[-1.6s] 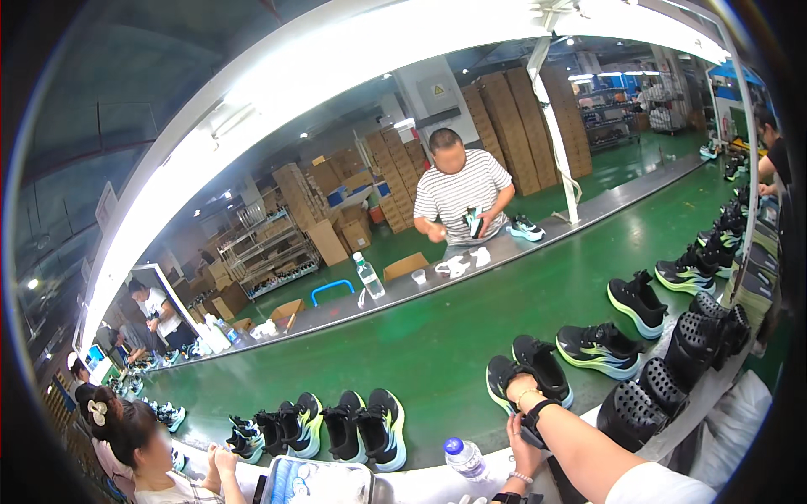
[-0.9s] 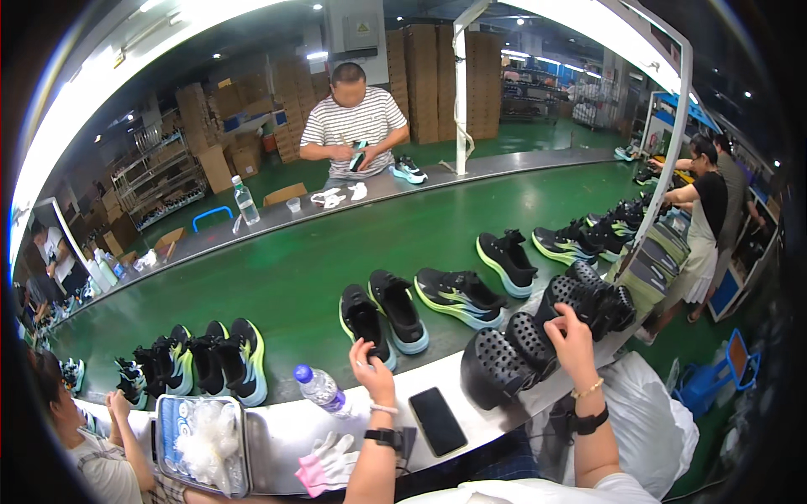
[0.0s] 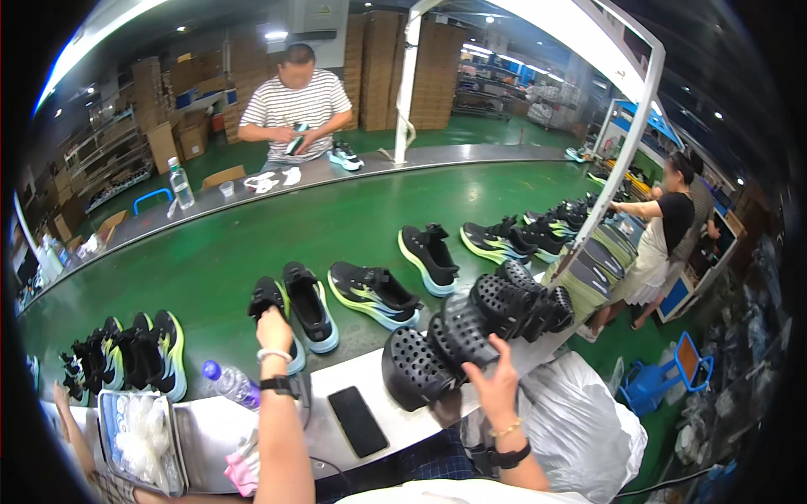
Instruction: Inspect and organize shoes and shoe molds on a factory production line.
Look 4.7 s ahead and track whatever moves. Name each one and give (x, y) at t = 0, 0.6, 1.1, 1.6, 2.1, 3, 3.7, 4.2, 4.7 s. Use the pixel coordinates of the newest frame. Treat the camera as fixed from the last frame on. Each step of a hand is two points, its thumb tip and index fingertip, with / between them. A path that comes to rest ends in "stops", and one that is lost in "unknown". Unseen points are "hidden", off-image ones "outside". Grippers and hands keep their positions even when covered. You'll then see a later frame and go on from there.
black sneaker with green-blue sole: (274, 321) (243, 325) stops
black sneaker with green-blue sole: (309, 306) (292, 311) (290, 304) (281, 310) (289, 311) (285, 319) stops
black sneaker with green-blue sole: (373, 294) (373, 294) (373, 294) (373, 294) (373, 294) (373, 294) (348, 310) (339, 317) (323, 314)
left hand: (277, 318)/(275, 314) (305, 349)/(301, 323) (296, 354)/(295, 336) (289, 342)/(283, 329) (287, 299)/(286, 301) (284, 341)/(251, 320) (371, 316)/(363, 311) (320, 309)/(319, 299) (314, 312)/(304, 290)
right hand: (467, 365)/(495, 338) (292, 303)/(304, 292) (300, 307)/(301, 307) (279, 318)/(282, 310) (437, 367)/(444, 351) (420, 392)/(436, 375) (417, 392)/(434, 378) stops

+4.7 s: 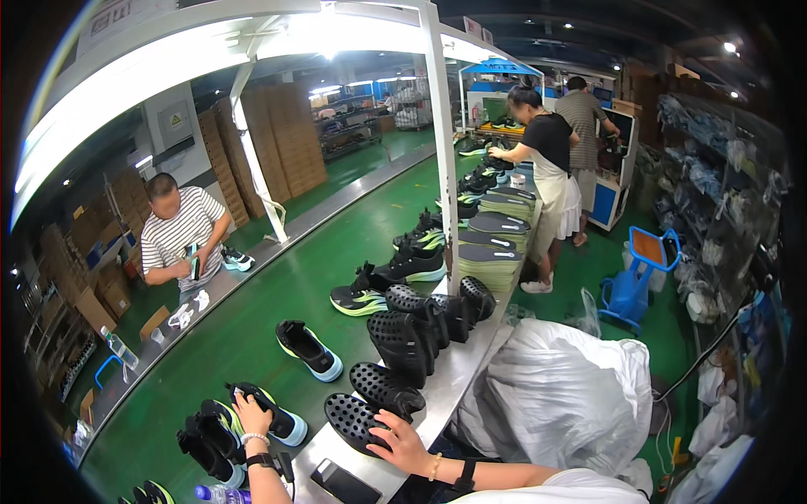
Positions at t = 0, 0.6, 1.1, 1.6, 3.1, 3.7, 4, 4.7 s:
black sneaker with green-blue sole: (267, 413) (265, 420) (287, 419) (273, 405) (263, 411) (256, 417) (240, 433) (240, 433)
black sneaker with green-blue sole: (309, 349) (309, 349) (309, 349) (309, 349) (309, 349) (309, 349) (263, 380) (281, 382)
left hand: (269, 413)/(251, 398) (272, 412)/(268, 409) (288, 413)/(284, 409) (275, 401)/(276, 399) (303, 439)/(273, 429) (281, 443)/(259, 432) (280, 398)/(276, 385) (290, 388)/(290, 388)
right hand: (370, 446)/(372, 429) (370, 449)/(373, 434) (367, 442)/(375, 414) (365, 441)/(383, 411) (257, 407)/(262, 408) (263, 429)/(255, 416) (379, 397)/(381, 379) (390, 410)/(397, 390)

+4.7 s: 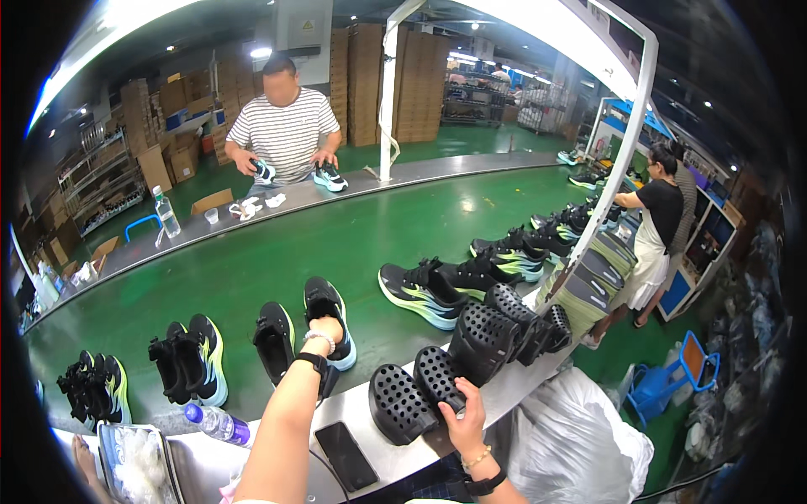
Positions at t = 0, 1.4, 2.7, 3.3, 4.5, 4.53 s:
black sneaker with green-blue sole: (329, 319) (306, 344) (264, 429) stops
left hand: (334, 327)/(331, 326) (311, 388)/(310, 363) (278, 463)/(295, 465) outside outside outside
right hand: (441, 402)/(459, 386) (304, 347)/(311, 337) (341, 489)/(304, 458) outside outside outside

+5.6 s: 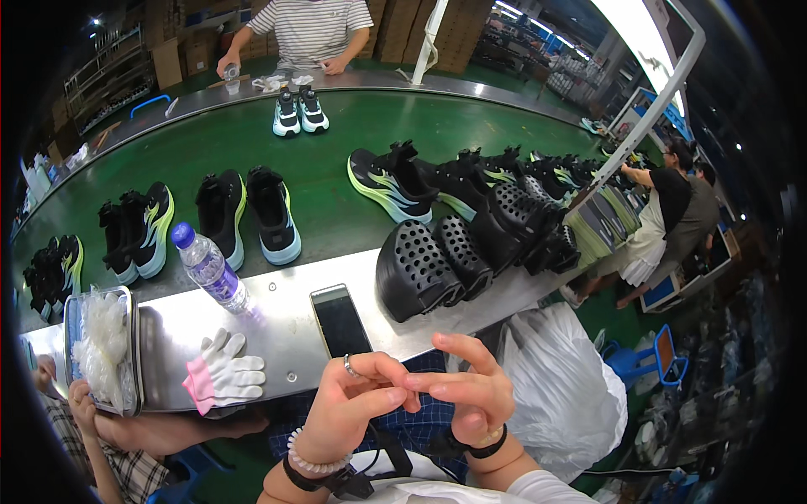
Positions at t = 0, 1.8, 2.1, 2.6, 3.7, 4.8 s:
left hand: (396, 394)/(406, 386) (403, 382)/(400, 374) (399, 379)/(397, 371) (396, 382)/(392, 374) (361, 372)/(358, 361) (371, 376)/(368, 370)
right hand: (472, 421)/(423, 382) (483, 393)/(425, 361) (450, 414)/(424, 368) (492, 393)/(422, 366) (398, 429)/(373, 368) (411, 425)/(389, 372)

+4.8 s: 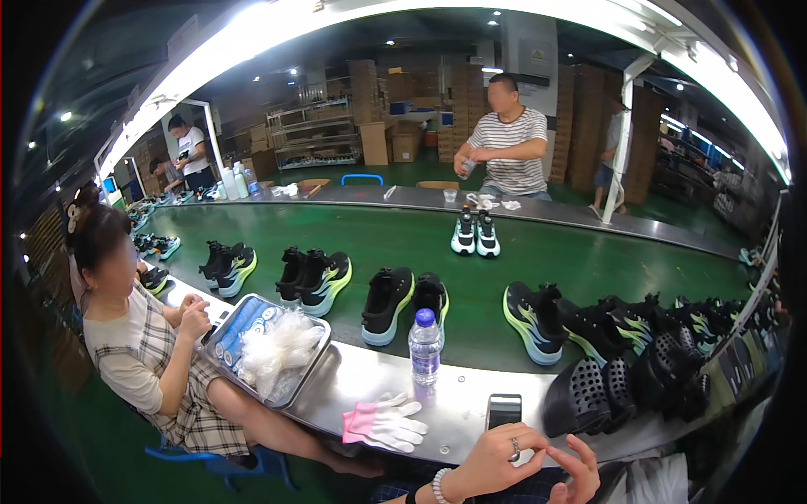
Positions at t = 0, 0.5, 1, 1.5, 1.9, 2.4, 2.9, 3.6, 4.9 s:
left hand: (540, 453)/(540, 448) (539, 458)/(540, 455) (545, 458)/(551, 453) (558, 473)/(565, 464) (556, 471)/(562, 466) (553, 469)/(557, 462) (545, 467)/(550, 460) (540, 462)/(544, 459) (541, 459)/(544, 447)
right hand: (562, 480)/(557, 449) (581, 480)/(559, 458) (610, 469)/(574, 449) (620, 492)/(585, 460) outside/(578, 472) (590, 498)/(581, 461) (614, 476)/(572, 459) (569, 494)/(563, 459) (632, 480)/(568, 433)

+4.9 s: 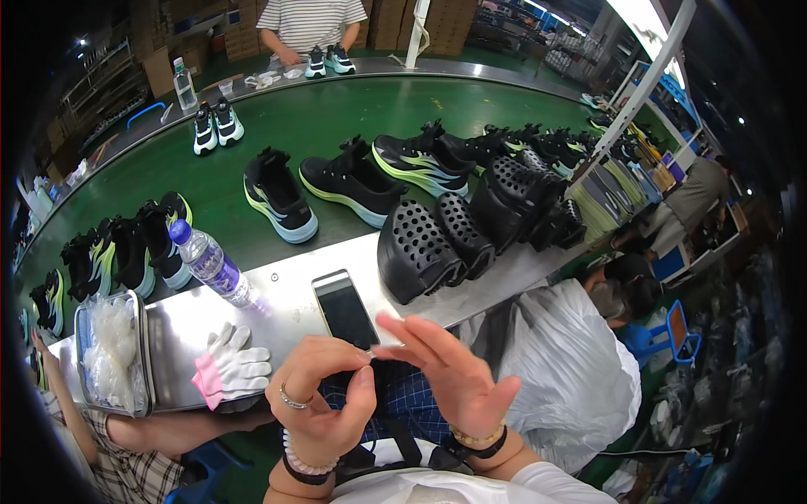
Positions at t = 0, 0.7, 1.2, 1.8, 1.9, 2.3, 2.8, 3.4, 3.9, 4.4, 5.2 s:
left hand: (373, 371)/(361, 361) (410, 381)/(403, 373) (387, 359)/(389, 354) (385, 357)/(380, 346) (389, 356)/(385, 348) (390, 365)/(388, 355) (380, 358)/(377, 350) (384, 356)/(382, 346) (367, 354)/(365, 349) (376, 351)/(372, 341) (370, 346)/(366, 337)
right hand: (526, 382)/(392, 325) (533, 445)/(384, 328) (410, 455)/(392, 317) (451, 433)/(382, 310) (453, 434)/(378, 312) (409, 447)/(382, 321) (381, 437)/(380, 321) (419, 440)/(375, 315) (364, 418)/(362, 320) (412, 427)/(364, 312) (365, 414)/(365, 308)

